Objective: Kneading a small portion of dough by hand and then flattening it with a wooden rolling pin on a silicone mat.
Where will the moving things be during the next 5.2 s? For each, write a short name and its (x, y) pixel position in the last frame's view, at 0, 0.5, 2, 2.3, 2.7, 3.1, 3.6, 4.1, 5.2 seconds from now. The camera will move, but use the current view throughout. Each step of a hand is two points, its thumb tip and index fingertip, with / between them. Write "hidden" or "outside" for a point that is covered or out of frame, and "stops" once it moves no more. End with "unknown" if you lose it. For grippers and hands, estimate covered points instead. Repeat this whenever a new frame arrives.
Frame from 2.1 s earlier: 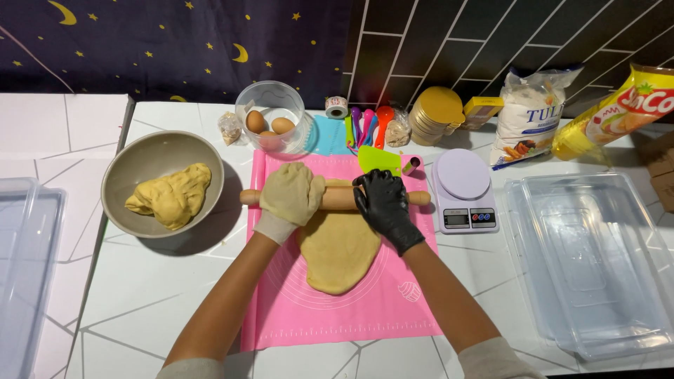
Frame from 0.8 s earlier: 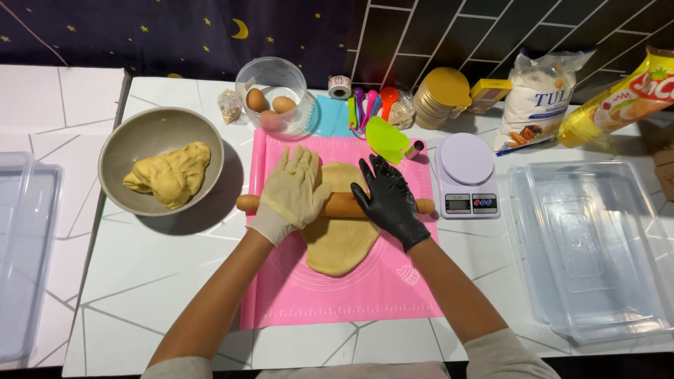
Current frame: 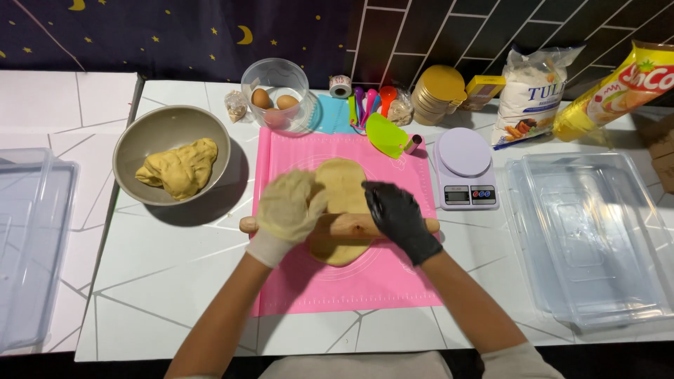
wooden rolling pin: (339, 225) (338, 245) (339, 252) (337, 271) (337, 230) (338, 222) (337, 191) (338, 203) (339, 170)
left hand: (330, 203)/(315, 186) (337, 227)/(313, 187) (333, 233)/(313, 195) (339, 289)/(312, 237) (319, 251)/(316, 218) (328, 231)/(320, 205) (321, 165)/(309, 170) (321, 192)/(311, 191) (322, 138)/(309, 148)
right hand: (366, 198)/(366, 187) (355, 226)/(360, 195) (357, 238)/(359, 207) (358, 286)/(358, 248) (362, 249)/(354, 215) (361, 224)/(355, 204) (360, 170)/(367, 174) (365, 199)/(364, 188) (359, 147)/(369, 156)

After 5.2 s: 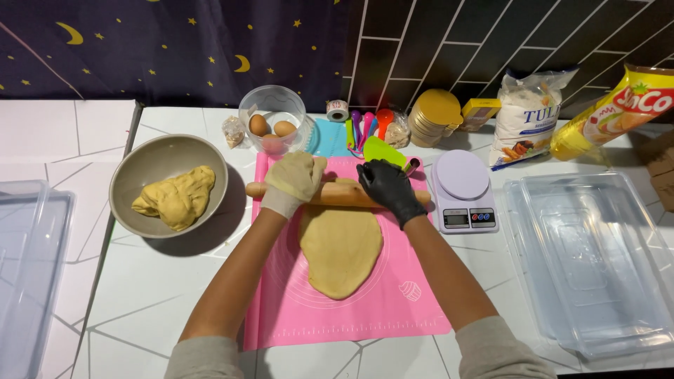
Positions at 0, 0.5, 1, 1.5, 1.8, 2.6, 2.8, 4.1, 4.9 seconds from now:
wooden rolling pin: (338, 194) (338, 206) (340, 217) (338, 212) (339, 210) (341, 188) (341, 216) (342, 231) (342, 224)
small metal tube cutter: (412, 166) (412, 166) (412, 166) (417, 147) stops
left hand: (320, 163)/(307, 172) (327, 190)/(309, 190) (330, 217)/(312, 204) (328, 212)/(312, 202) (324, 209)/(312, 196) (330, 166)/(309, 175) (327, 216)/(314, 202) (334, 212)/(316, 173) (330, 198)/(308, 165)
right hand: (357, 170)/(368, 178) (363, 194)/(369, 192) (406, 170)/(412, 152) (409, 152)/(415, 137) (390, 184)/(388, 167) (360, 170)/(369, 174) (365, 215)/(370, 201) (355, 208)/(368, 185) (353, 201)/(366, 178)

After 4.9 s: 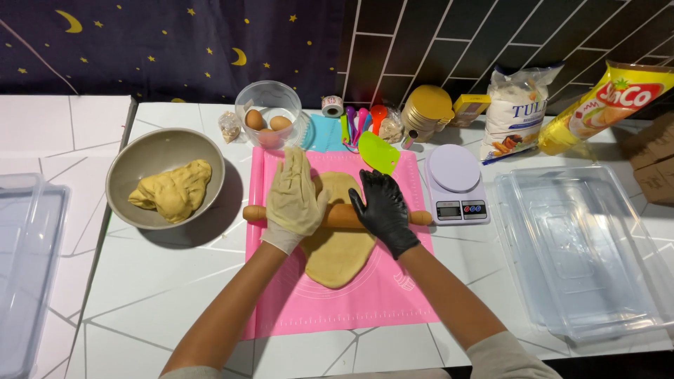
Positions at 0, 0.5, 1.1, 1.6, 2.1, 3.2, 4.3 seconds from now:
wooden rolling pin: (338, 216) (337, 258) (338, 247) (339, 265) (335, 216) (335, 226) (334, 182)
left hand: (326, 191)/(304, 158) (314, 234)/(302, 208) (315, 218)/(305, 210) (285, 262)/(278, 254) (295, 185)/(280, 176) (301, 216)/(290, 202) (291, 151)/(282, 163)
right hand: (349, 194)/(361, 172) (369, 236)/(367, 218) (359, 238)/(361, 222) (401, 265)/(395, 241) (383, 197)/(381, 181) (378, 224)/(378, 207) (376, 164)/(382, 159)

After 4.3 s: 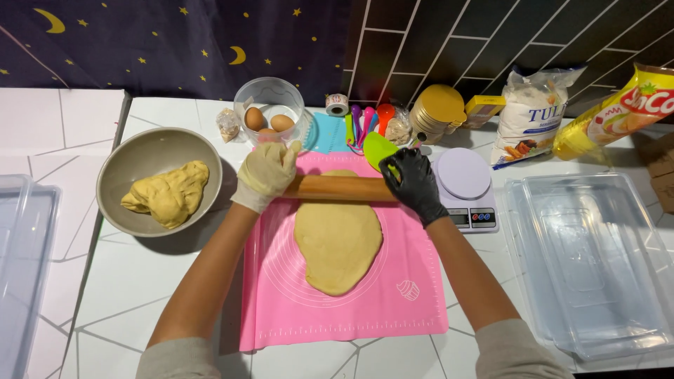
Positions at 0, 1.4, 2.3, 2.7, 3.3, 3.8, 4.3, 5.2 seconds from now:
wooden rolling pin: (337, 188) (341, 248) (340, 253) (343, 289) (341, 226) (343, 282) (339, 229) (341, 203)
left hand: (293, 156)/(283, 168) (303, 235)/(287, 196) (304, 245)/(284, 203) (299, 297)/(285, 254) (278, 184)/(278, 181) (294, 287)/(282, 251) (299, 219)/(285, 179) (284, 172)/(282, 170)
right hand: (381, 169)/(388, 164) (386, 222)/(384, 217) (387, 234)/(388, 228) (395, 281)/(388, 261) (403, 183)/(399, 183) (405, 270)/(394, 253) (395, 213)/(386, 189) (406, 177)/(398, 176)

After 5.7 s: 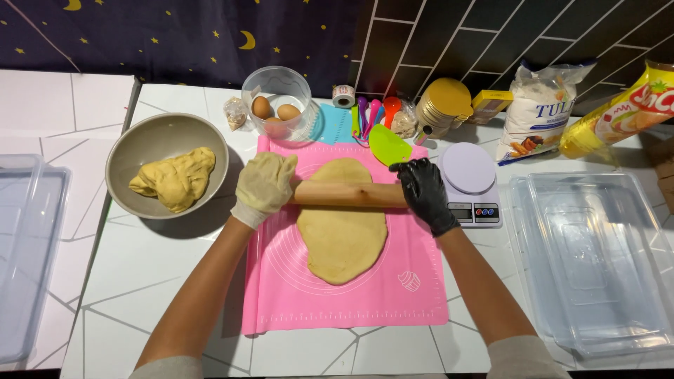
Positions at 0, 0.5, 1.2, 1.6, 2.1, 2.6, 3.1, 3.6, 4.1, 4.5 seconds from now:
wooden rolling pin: (347, 195) (345, 168) (347, 172) (347, 177) (347, 206) (341, 242) (342, 232) (341, 227) (343, 231) (343, 235)
small metal tube cutter: (423, 135) (423, 135) (423, 135) (423, 135) (423, 135) (423, 135) (423, 135) (415, 160) (423, 142) (423, 152)
left hand: (297, 161)/(285, 177) (302, 132)/(289, 144) (302, 142)/(289, 153) (309, 155)/(297, 157) (310, 147)/(295, 159) (324, 226)/(306, 185) (315, 206)/(299, 169) (315, 207)/(291, 173) (316, 211)/(288, 178) (317, 216)/(292, 185)
right hand: (404, 173)/(392, 172) (401, 137)/(401, 144) (398, 146)/(396, 149) (386, 156)/(393, 153) (382, 158)/(393, 165) (379, 222)/(386, 219) (375, 209)/(384, 208) (410, 157)/(419, 157) (419, 147)/(423, 137) (404, 183)/(411, 180)

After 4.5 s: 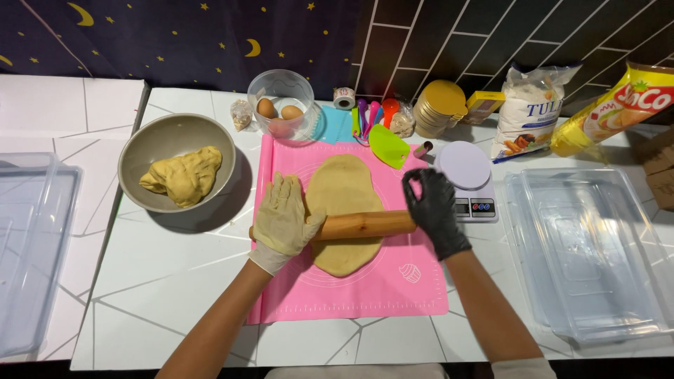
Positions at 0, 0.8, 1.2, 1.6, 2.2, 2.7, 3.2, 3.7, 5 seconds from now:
wooden rolling pin: (348, 226) (344, 230) (342, 216) (336, 236) (331, 266) (338, 227) (339, 255) (340, 228) (341, 167)
left hand: (322, 208)/(298, 178) (318, 219)/(304, 184) (315, 191)/(304, 158) (308, 221)/(308, 191) (293, 269)/(296, 239) (318, 199)/(307, 173) (322, 263)/(309, 228) (329, 218)/(312, 178) (332, 146)/(323, 143)
right hand: (405, 177)/(411, 174) (383, 213)/(383, 200) (381, 193)/(380, 177) (372, 244)/(372, 219) (373, 296)/(368, 268) (370, 213)/(373, 189) (373, 259)/(375, 230) (368, 231)/(362, 204) (364, 137)/(372, 139)

